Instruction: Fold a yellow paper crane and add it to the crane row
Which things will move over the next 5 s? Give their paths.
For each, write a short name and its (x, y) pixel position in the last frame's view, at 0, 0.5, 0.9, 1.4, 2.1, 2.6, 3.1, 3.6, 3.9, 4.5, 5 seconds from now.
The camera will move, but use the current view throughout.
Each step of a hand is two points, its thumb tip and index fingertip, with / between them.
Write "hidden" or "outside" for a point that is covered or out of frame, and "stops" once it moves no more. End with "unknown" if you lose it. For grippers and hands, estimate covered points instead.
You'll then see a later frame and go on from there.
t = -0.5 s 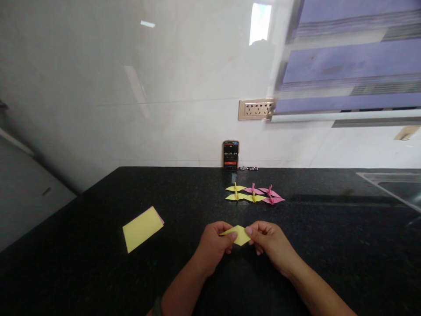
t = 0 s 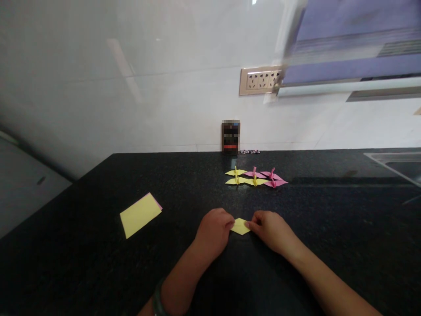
partly folded yellow paper crane: (241, 226) (242, 228) (240, 227) (241, 226) (241, 227) (242, 228) (242, 233) (246, 295) (247, 295) (246, 293) (248, 298)
left hand: (230, 222)/(235, 225) (235, 232)/(243, 230) (235, 234)/(242, 230) (238, 229)/(241, 236) (235, 228)/(239, 234) (233, 229)/(238, 234) (235, 234)/(238, 240) (238, 300)/(242, 314) (237, 298)/(243, 314) outside/(247, 305) outside/(246, 311)
right hand: (249, 223)/(255, 231) (248, 228)/(245, 229) (248, 230)/(245, 235) (248, 230)/(245, 234) (246, 228)/(247, 235) (248, 227)/(247, 232) (248, 232)/(247, 238) (257, 300)/(256, 309) (258, 297)/(257, 302) outside/(245, 307) outside/(253, 313)

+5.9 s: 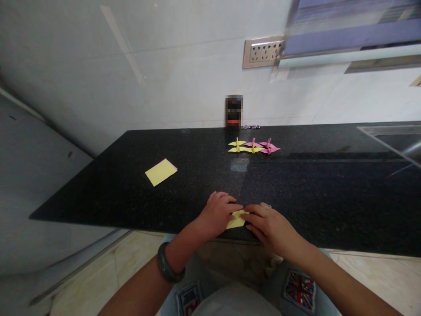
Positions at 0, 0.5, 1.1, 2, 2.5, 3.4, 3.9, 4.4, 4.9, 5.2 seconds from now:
partly folded yellow paper crane: (237, 219) (237, 218) (238, 218) (238, 218) (238, 220) (238, 220) (238, 220) (238, 219) (237, 220) (239, 234)
left hand: (235, 216)/(243, 208) (235, 226)/(237, 227) (234, 221)/(234, 226) (232, 220)/(234, 225) (232, 219)/(234, 225) (232, 220)/(234, 226) (234, 226)/(238, 224) (243, 241)/(240, 222) (238, 244)/(234, 225) (233, 242)/(237, 243)
right hand: (251, 225)/(242, 222) (244, 224)/(240, 224) (245, 223)/(241, 223) (245, 222)/(241, 223) (245, 223)/(243, 224) (246, 224)/(243, 226) (245, 223)/(245, 227) (244, 234)/(239, 224) (244, 238)/(241, 226) (250, 245)/(242, 240)

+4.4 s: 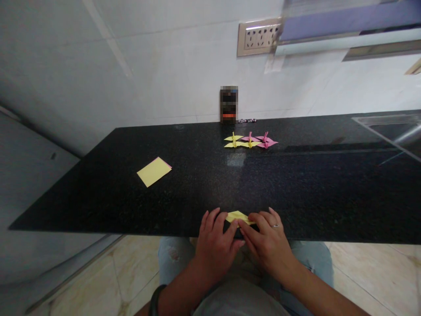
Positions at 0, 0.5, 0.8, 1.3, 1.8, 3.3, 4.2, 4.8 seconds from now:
partly folded yellow paper crane: (237, 218) (237, 219) (238, 233) (239, 223) stops
left hand: (243, 241)/(239, 221) (239, 244)/(233, 224) (233, 243)/(237, 243) (232, 215)/(234, 220) (238, 230)/(241, 230) (234, 226)/(237, 231) (242, 244)/(242, 228) (240, 248)/(239, 229)
right hand: (244, 233)/(238, 223) (244, 237)/(240, 225) (250, 244)/(242, 239) (247, 217)/(243, 220) (244, 231)/(241, 230) (247, 225)/(247, 229) (246, 240)/(240, 227) (253, 238)/(245, 227)

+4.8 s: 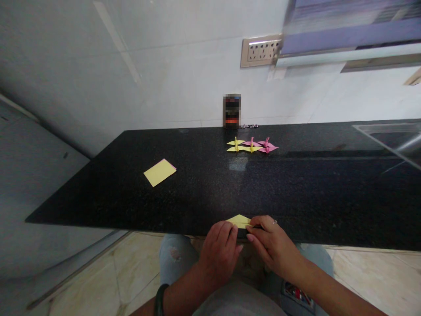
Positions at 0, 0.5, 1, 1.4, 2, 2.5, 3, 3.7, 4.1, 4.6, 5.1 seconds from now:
left hand: (239, 247)/(239, 229) (238, 224)/(242, 219) (234, 219)/(237, 220) (232, 226)/(236, 230) (232, 224)/(236, 225) (231, 221)/(234, 226) (228, 219)/(233, 223) (228, 219)/(233, 223) (234, 231)/(237, 218) (242, 241)/(235, 220) (234, 241)/(231, 223)
right hand: (252, 236)/(245, 227) (244, 262)/(232, 248) (253, 236)/(240, 225) (242, 228)/(240, 228) (242, 226)/(237, 226) (241, 223)/(241, 225) (242, 218)/(241, 224) (243, 219)/(243, 224) (242, 218)/(243, 224) (240, 235)/(236, 222) (245, 231)/(239, 221)

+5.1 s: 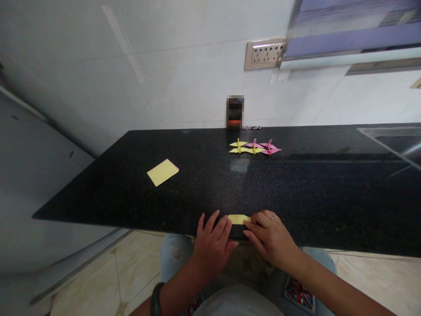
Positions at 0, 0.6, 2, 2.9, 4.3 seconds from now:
left hand: (236, 242)/(233, 224) (232, 239)/(234, 223) (240, 217)/(246, 211) (239, 220)/(244, 217) (242, 222)/(245, 217)
right hand: (248, 233)/(242, 222) (239, 224)/(234, 220) (247, 219)/(244, 221) (248, 216)/(247, 221) (249, 215)/(246, 219)

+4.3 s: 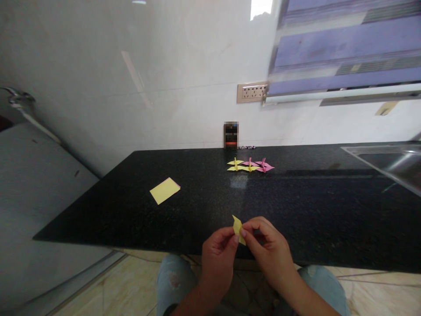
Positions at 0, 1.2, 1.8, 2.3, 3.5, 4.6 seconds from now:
left hand: (239, 237)/(242, 232) (240, 235)/(245, 228) (236, 235)/(245, 234) (236, 236)/(242, 230) (242, 232)/(248, 231) (232, 229)/(236, 233)
right hand: (244, 230)/(243, 234) (245, 234)/(243, 241) (246, 236)/(239, 233) (245, 236)/(237, 234) (246, 234)/(242, 232) (241, 240)/(235, 237)

